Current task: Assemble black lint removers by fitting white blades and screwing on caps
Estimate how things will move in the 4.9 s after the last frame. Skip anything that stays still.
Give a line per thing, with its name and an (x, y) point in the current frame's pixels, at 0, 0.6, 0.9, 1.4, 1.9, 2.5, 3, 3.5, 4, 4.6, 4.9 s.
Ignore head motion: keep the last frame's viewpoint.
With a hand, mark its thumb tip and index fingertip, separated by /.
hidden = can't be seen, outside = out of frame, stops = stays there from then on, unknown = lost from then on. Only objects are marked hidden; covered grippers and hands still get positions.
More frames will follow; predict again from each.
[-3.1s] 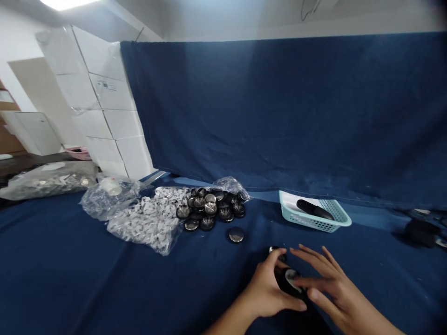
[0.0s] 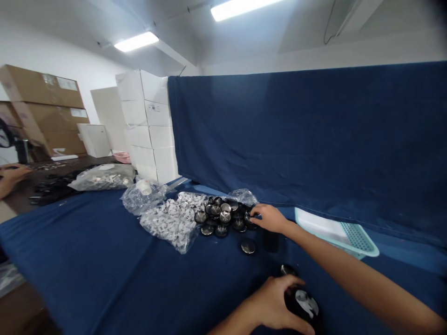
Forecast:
black lint remover body: (305, 309) (306, 310) (307, 311) (308, 311) (312, 320) (314, 331) (314, 330) outside outside outside outside
black cap with metal mesh: hidden hidden (199, 212) (319, 253) (313, 284) (312, 300) (310, 297) (318, 310) (319, 309) (318, 311) (315, 303)
right hand: (251, 219)/(252, 217) (203, 225)/(198, 211) (199, 218)/(198, 208) (318, 255)/(310, 239) (320, 304)/(323, 288) (330, 331)/(297, 300) (318, 327)/(299, 307) outside/(303, 318) outside/(302, 314) outside/(300, 314) (320, 334)/(307, 303)

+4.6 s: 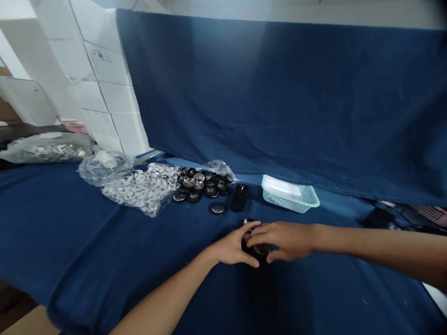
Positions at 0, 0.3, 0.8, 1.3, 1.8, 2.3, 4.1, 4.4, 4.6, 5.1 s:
black lint remover body: (260, 266) (259, 263) (259, 266) (261, 265) (260, 264) (261, 265) (260, 273) (262, 274) (267, 274) (267, 272)
right hand: (269, 265)/(247, 251) (259, 261)/(255, 244) (270, 266)/(245, 244) (267, 264)/(249, 242) (269, 267)/(248, 239) (268, 265)/(251, 247) (263, 261)/(250, 244) (263, 262)/(254, 249) (254, 257)/(263, 250) (251, 255)/(260, 249)

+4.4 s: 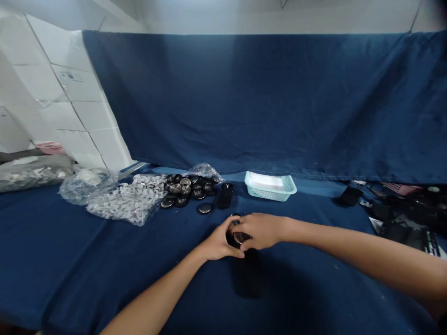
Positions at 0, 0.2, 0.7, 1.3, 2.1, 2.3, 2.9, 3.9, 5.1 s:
black lint remover body: (244, 261) (249, 260) (250, 258) (248, 255) (255, 254) (254, 252) (258, 242) (197, 226) (182, 227)
left hand: (245, 258)/(243, 218) (247, 258)/(244, 218) (247, 261)/(243, 217) (245, 262)/(240, 216) (248, 261)/(246, 227) (248, 257)/(241, 232) (243, 240)/(242, 234) (191, 208)/(186, 230) (178, 228)/(181, 216)
right hand: (243, 249)/(236, 240) (234, 246)/(245, 239) (232, 245)/(242, 239) (240, 251)/(236, 238) (248, 231)/(244, 226) (254, 238)/(250, 235) (255, 249)/(257, 230) (254, 243)/(247, 239) (244, 257)/(239, 258)

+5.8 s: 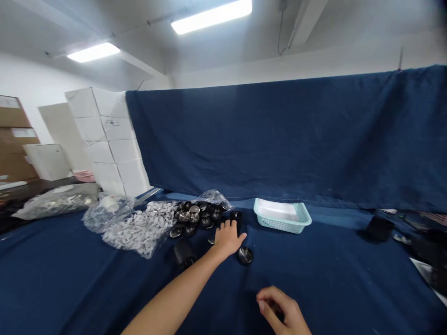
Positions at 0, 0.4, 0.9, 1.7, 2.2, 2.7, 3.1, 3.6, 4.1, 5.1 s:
black lint remover body: (235, 219) (230, 228) (261, 268) (277, 270) (272, 265) (275, 277) (278, 281) (280, 283) (285, 281) (287, 284)
black cap with metal mesh: (244, 255) (245, 257) (300, 250) (307, 270) (294, 273) (302, 271) (299, 273) (304, 275) (308, 279) (311, 282)
left hand: (245, 234)/(237, 225) (230, 231)/(231, 227) (251, 260)/(261, 271) (266, 258)/(277, 271) (274, 262)/(275, 270) (278, 281)/(279, 269) (278, 277)/(288, 294) (283, 282)/(293, 292) (293, 307)/(286, 268) (305, 316)/(298, 281)
right hand: (259, 302)/(256, 305) (242, 267)/(240, 246) (301, 243)/(292, 235) (291, 277)/(296, 246) (291, 288)/(289, 261) (297, 284)/(302, 259) (297, 289)/(297, 261) (300, 292)/(299, 259) (306, 302)/(302, 266) (313, 307)/(305, 271)

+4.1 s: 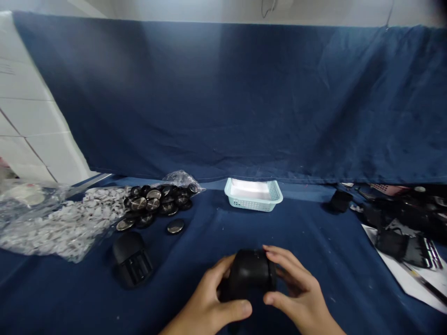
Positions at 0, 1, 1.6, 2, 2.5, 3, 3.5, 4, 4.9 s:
black lint remover body: (246, 277) (247, 283) (247, 286) (256, 293) (256, 293) (253, 291) (249, 289) (240, 302) (247, 285)
black cap with metal mesh: (271, 274) (274, 278) (270, 277) (281, 283) (283, 281) (281, 282) (275, 281) (269, 284) (272, 277)
left hand: (251, 312)/(249, 259) (263, 326)/(260, 275) (257, 310)/(258, 285) (240, 303)/(248, 263) (254, 325)/(249, 262) outside/(258, 272) (264, 324)/(262, 286) (240, 283)/(247, 301) (261, 323)/(256, 268)
right hand: (267, 300)/(266, 256) (274, 304)/(269, 263) (271, 302)/(263, 260) (281, 285)/(263, 262) (286, 296)/(264, 263) (283, 316)/(264, 257) (273, 306)/(266, 262) (279, 296)/(263, 281) (273, 303)/(266, 261)

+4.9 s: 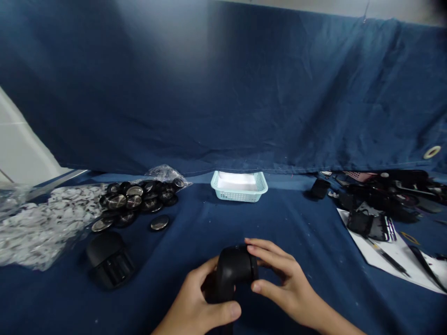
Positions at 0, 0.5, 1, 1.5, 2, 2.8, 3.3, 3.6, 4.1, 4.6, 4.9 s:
black lint remover body: (230, 275) (227, 279) (233, 277) (246, 295) (239, 285) (236, 283) (229, 282) (224, 286) (243, 295) (227, 273) (232, 277)
black cap with metal mesh: (254, 265) (248, 267) (256, 264) (267, 280) (261, 272) (259, 271) (255, 270) (249, 269) (265, 281) (248, 259) (253, 269)
left hand: (241, 310)/(239, 258) (227, 287)/(233, 276) (242, 318)/(236, 256) (214, 294)/(245, 284) (218, 291)/(233, 261) (224, 289)/(231, 257) (238, 313)/(232, 258) (227, 279)/(233, 273) (216, 296)/(245, 286) (224, 285)/(223, 249) (239, 306)/(228, 250)
right hand: (254, 290)/(247, 251) (258, 285)/(244, 274) (257, 284)/(249, 245) (259, 255)/(241, 265) (258, 257)/(243, 257) (259, 261)/(241, 265) (256, 303)/(249, 249) (254, 294)/(246, 249) (257, 262)/(250, 288) (266, 269)/(259, 306) (266, 291)/(262, 248)

